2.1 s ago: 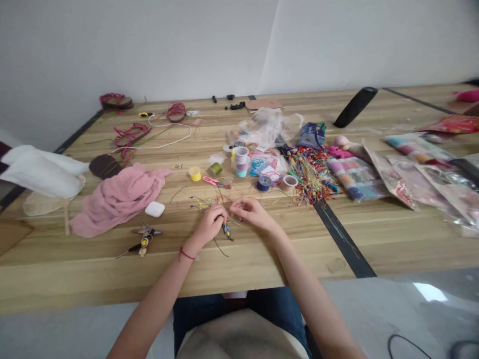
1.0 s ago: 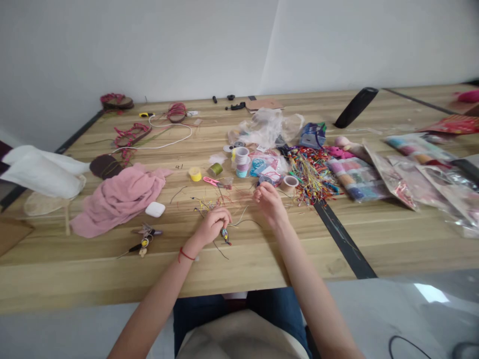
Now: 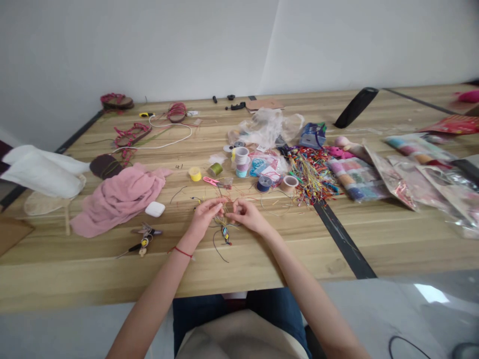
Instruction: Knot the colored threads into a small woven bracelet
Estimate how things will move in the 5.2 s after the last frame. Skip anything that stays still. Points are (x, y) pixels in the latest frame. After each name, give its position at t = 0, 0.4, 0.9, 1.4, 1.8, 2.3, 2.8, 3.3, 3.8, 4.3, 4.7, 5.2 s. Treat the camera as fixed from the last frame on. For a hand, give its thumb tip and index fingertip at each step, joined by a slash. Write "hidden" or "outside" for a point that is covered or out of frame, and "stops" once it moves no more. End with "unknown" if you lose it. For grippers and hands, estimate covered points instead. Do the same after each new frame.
left hand: (222, 206)/(225, 201) (226, 209)/(225, 203) (231, 213)/(229, 206) (229, 211)/(228, 204) (224, 211)/(226, 204) (221, 210)/(224, 202) (221, 211)/(223, 203) (222, 213)/(228, 206) (225, 214)/(230, 207) (225, 214)/(230, 208) (226, 214)/(230, 208) (231, 218)/(235, 215)
right hand: (225, 215)/(235, 213) (226, 217)/(229, 220) (238, 200)/(236, 204) (236, 208)/(238, 190) (229, 219)/(232, 194) (229, 220)/(231, 187) (227, 219)/(230, 187) (225, 214)/(232, 189) (226, 212)/(231, 195) (227, 212)/(228, 198) (227, 212)/(233, 194) (230, 216)/(227, 199)

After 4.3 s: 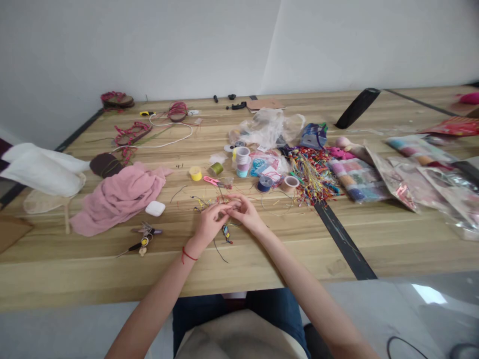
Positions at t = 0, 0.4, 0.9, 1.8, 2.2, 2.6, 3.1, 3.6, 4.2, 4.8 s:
right hand: (227, 212)/(228, 197) (228, 211)/(234, 193) (231, 216)/(227, 199) (225, 212)/(221, 211) (225, 213)/(222, 213) (224, 219)/(224, 219) (232, 210)/(231, 209) (234, 205)/(237, 201) (237, 203)/(240, 190) (228, 214)/(236, 199)

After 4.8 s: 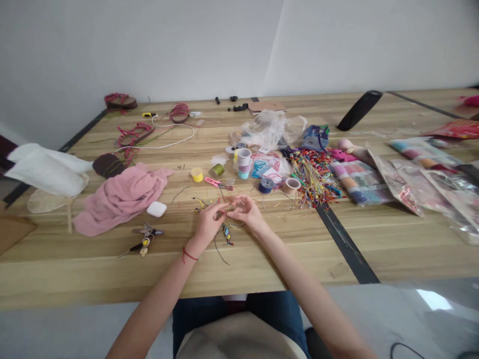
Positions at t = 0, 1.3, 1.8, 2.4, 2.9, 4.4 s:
right hand: (230, 215)/(237, 200) (227, 214)/(232, 200) (228, 211)/(227, 211) (234, 210)/(247, 217) (233, 210)/(243, 218) (225, 224)/(232, 189)

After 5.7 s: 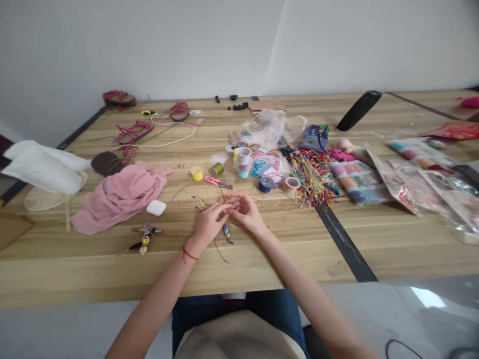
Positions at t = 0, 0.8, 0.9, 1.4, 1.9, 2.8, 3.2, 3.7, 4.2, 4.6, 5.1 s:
right hand: (228, 211)/(232, 196) (228, 210)/(231, 200) (228, 210)/(232, 199) (229, 210)/(234, 197) (229, 215)/(229, 199) (229, 212)/(226, 206) (225, 211)/(221, 209) (225, 211)/(221, 209) (225, 210)/(222, 210) (237, 201)/(236, 203) (241, 196)/(241, 200)

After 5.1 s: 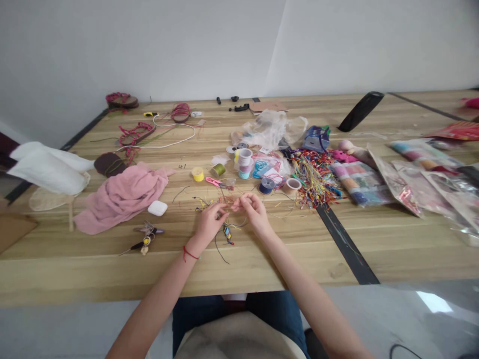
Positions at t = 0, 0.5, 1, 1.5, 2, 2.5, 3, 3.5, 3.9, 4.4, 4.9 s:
right hand: (242, 197)/(242, 201) (235, 205)/(238, 202) (232, 204)/(233, 204) (229, 210)/(225, 210) (230, 214)/(224, 213) (232, 208)/(232, 212) (235, 205)/(235, 204) (234, 210)/(240, 194) (227, 219)/(235, 196) stops

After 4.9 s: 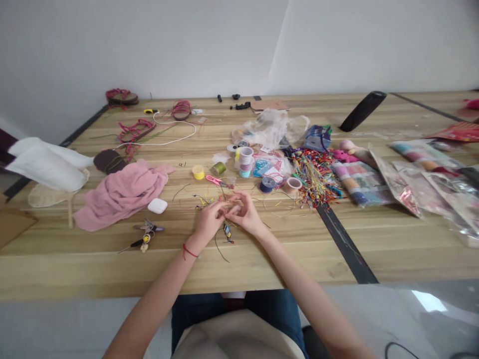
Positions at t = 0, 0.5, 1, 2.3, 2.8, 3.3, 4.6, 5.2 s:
right hand: (226, 216)/(235, 193) (228, 210)/(229, 201) (229, 211)/(230, 205) (221, 214)/(222, 216) (222, 216)/(219, 218) (220, 217)/(220, 219) (226, 212)/(236, 207) (227, 208)/(236, 202)

